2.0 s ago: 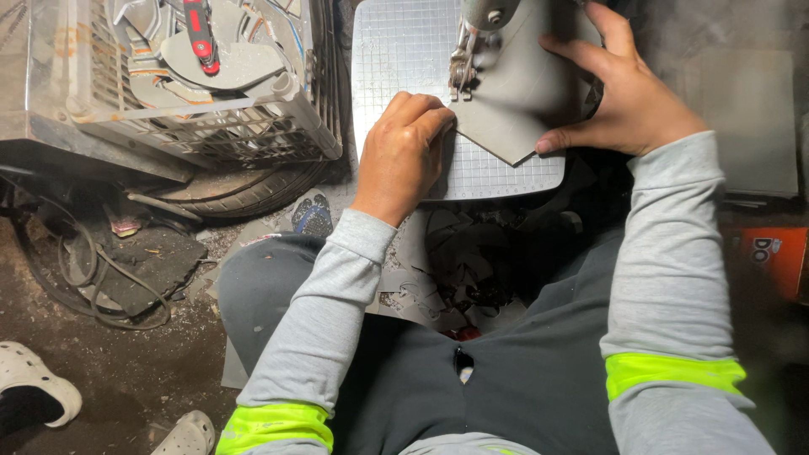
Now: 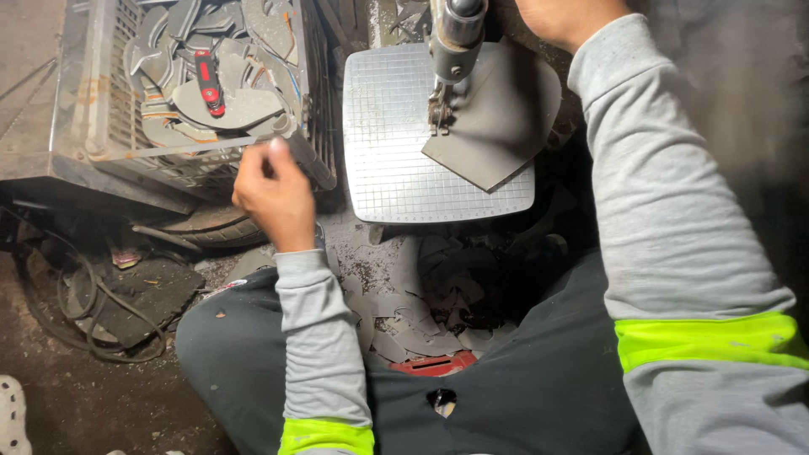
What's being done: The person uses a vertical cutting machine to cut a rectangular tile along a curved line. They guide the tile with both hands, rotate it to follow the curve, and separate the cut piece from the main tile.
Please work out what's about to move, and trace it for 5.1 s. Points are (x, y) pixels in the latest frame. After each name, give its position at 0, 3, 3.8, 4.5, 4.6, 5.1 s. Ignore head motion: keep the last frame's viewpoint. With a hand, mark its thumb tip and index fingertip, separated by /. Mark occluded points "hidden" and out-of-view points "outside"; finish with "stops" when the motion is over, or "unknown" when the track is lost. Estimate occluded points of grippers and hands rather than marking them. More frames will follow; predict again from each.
left hand: (282, 149)/(285, 154) (409, 86)/(410, 67) (360, 181)/(378, 173) (435, 268)/(440, 267) (455, 276)/(451, 272) (492, 223)/(482, 192)
right hand: outside (548, 4)/(555, 11) (562, 107)/(561, 76) (547, 117)/(563, 73) (531, 144)/(561, 72) (507, 206)/(529, 96)

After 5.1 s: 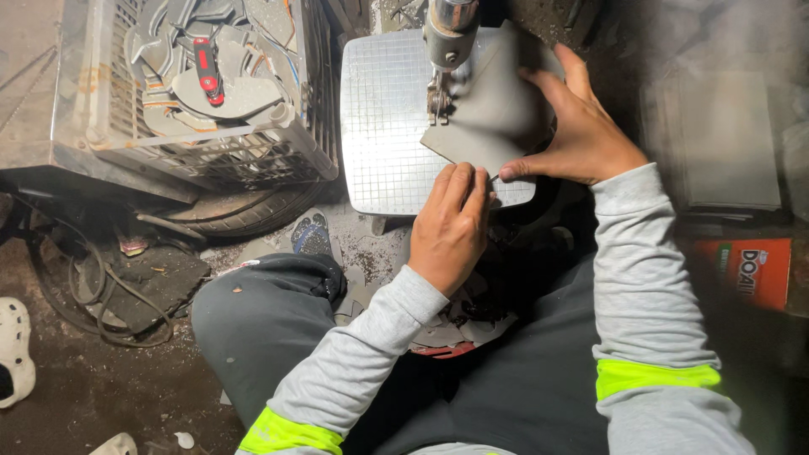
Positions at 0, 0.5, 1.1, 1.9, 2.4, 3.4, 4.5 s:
gray tile: (497, 105) (496, 103) (498, 99) (497, 94) (501, 93) (500, 87) (506, 79)
left hand: (488, 198)/(478, 166) (507, 221)/(475, 169) (521, 224)/(478, 167) (518, 214)/(478, 162) (530, 210)/(480, 159) (526, 198)/(476, 149) (522, 185)/(477, 138)
right hand: (505, 182)/(528, 70) (506, 178)/(531, 66) (507, 175)/(532, 64) (509, 171)/(535, 57) (511, 167)/(540, 58) (506, 156)/(543, 52) (507, 141)/(546, 45)

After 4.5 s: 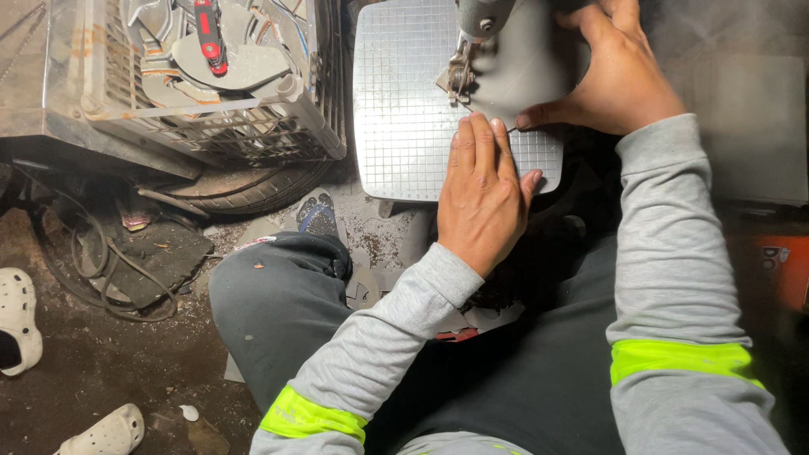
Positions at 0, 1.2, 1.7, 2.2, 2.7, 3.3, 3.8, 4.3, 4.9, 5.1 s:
gray tile: (523, 57) (521, 146) (521, 134) (522, 133) (518, 134) (510, 140) (503, 145) (491, 152) (484, 160) (481, 162)
left hand: (537, 171)/(493, 119) (469, 187)/(445, 158) (469, 172)/(453, 156) (469, 173)/(452, 157) (462, 172)/(447, 152) (489, 218)/(472, 177) (497, 245)/(497, 196) (498, 252)/(482, 207) (501, 247)/(466, 207) (498, 243)/(455, 207)
right hand: (522, 124)/(570, 20) (554, 206)/(587, 102) (555, 199)/(574, 107) (556, 199)/(574, 107) (548, 202)/(574, 111) (536, 204)/(574, 120) (523, 207)/(567, 131) (500, 214)/(553, 156) (532, 223)/(546, 176) (520, 228)/(537, 183)

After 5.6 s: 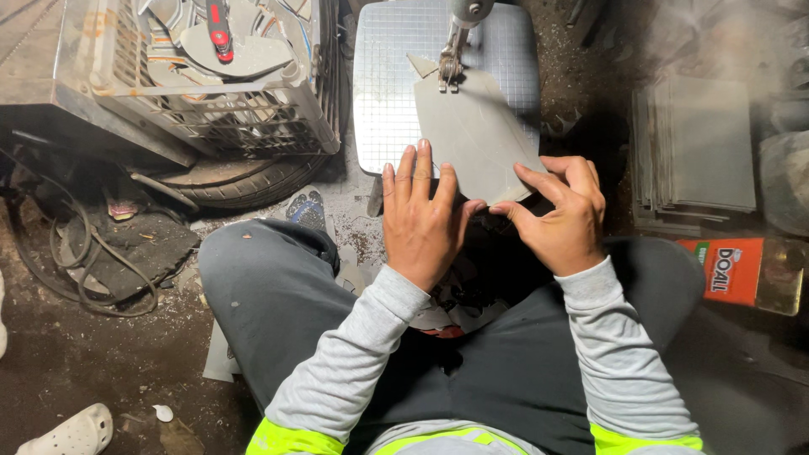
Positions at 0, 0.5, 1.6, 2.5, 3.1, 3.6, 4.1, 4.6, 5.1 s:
gray tile: (474, 136) (467, 135) (462, 125) (457, 114) (455, 108) (453, 103) (455, 100) (456, 95) (455, 85)
left hand: (479, 202)/(445, 166) (470, 204)/(453, 181) (454, 191)/(441, 175) (439, 187)/(426, 158) (444, 181)/(429, 157) (443, 171)/(429, 151) (441, 166)/(430, 148) (446, 157)/(430, 142) (444, 149)/(426, 133)
right hand: (496, 206)/(521, 165) (482, 208)/(510, 167) (491, 197)/(509, 170) (468, 191)/(493, 165) (460, 187)/(484, 161) (468, 179)/(484, 155) (474, 171)/(489, 150) (474, 163)/(489, 141) (469, 155)/(486, 135)

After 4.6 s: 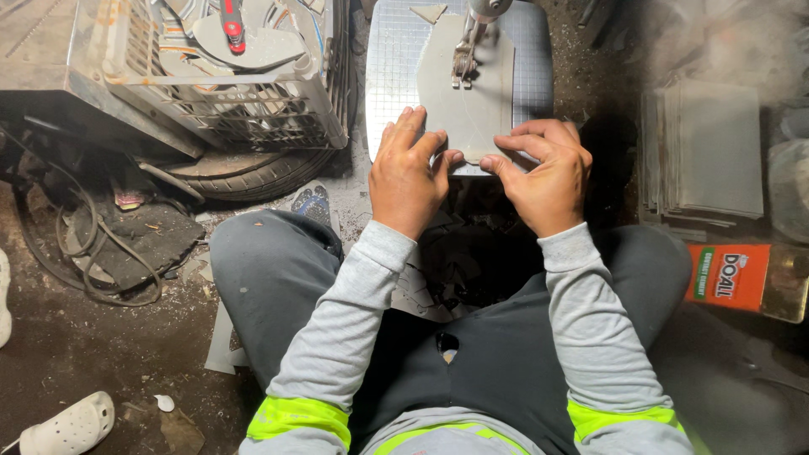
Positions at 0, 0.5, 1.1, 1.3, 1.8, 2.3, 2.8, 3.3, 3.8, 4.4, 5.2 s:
gray tile: (469, 92) (468, 82) (467, 76) (468, 74) (470, 68) (473, 65) (479, 70) (482, 68) (483, 65) (484, 55) (486, 48)
left hand: (457, 154)/(441, 138) (455, 147)/(438, 129) (450, 139)/(434, 122) (450, 136)/(434, 119) (452, 148)/(442, 131) (474, 162)/(455, 131) (459, 145)/(444, 126) (446, 131)/(430, 125) (443, 124)/(430, 119) (456, 116)/(434, 108) (458, 104)/(432, 96)
right hand: (484, 160)/(501, 139) (479, 152)/(498, 133) (472, 147)/(492, 127) (472, 145)/(492, 125) (471, 139)/(491, 122) (477, 133)/(488, 118) (492, 136)/(510, 90) (473, 138)/(506, 92) (475, 134)/(508, 88) (485, 127)/(509, 77) (487, 118)/(511, 68)

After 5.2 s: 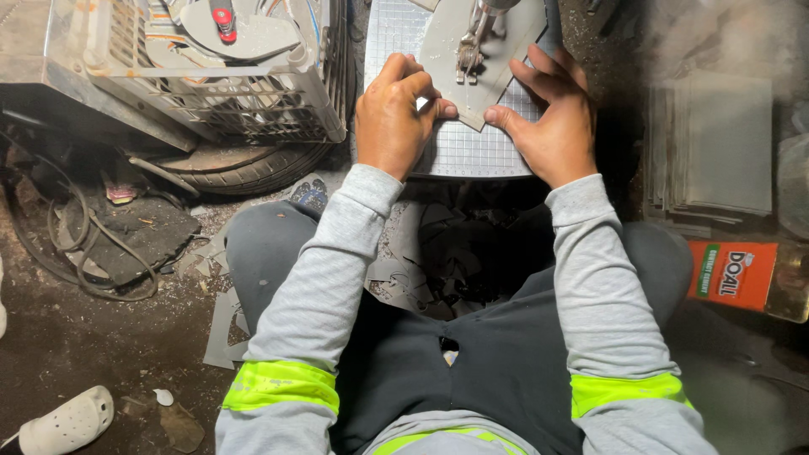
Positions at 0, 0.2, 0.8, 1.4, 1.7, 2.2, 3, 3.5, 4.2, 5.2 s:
gray tile: (487, 47) (488, 45) (488, 39) (490, 33) (489, 30) (489, 26) (493, 23) (501, 19) (516, 10) (627, 135)
curved gray tile strip: hidden hidden hidden hidden hidden hidden hidden hidden (344, 19) (470, 249)
left hand: (457, 107)/(430, 98) (457, 102)/(430, 95) (459, 93)/(432, 86) (458, 82)/(430, 76) (457, 79)/(429, 71) (456, 70)/(429, 63) (457, 60)/(432, 52) (451, 42)/(435, 37) (427, 67)/(410, 62) (466, 273)/(453, 220)
right hand: (487, 120)/(513, 67) (487, 116)/(513, 63) (488, 106)/(514, 54) (487, 97)/(514, 48) (486, 93)/(516, 46) (486, 87)/(516, 39) (486, 76)/(519, 29) (487, 70)/(517, 22) outside (650, 119)/(635, 87)

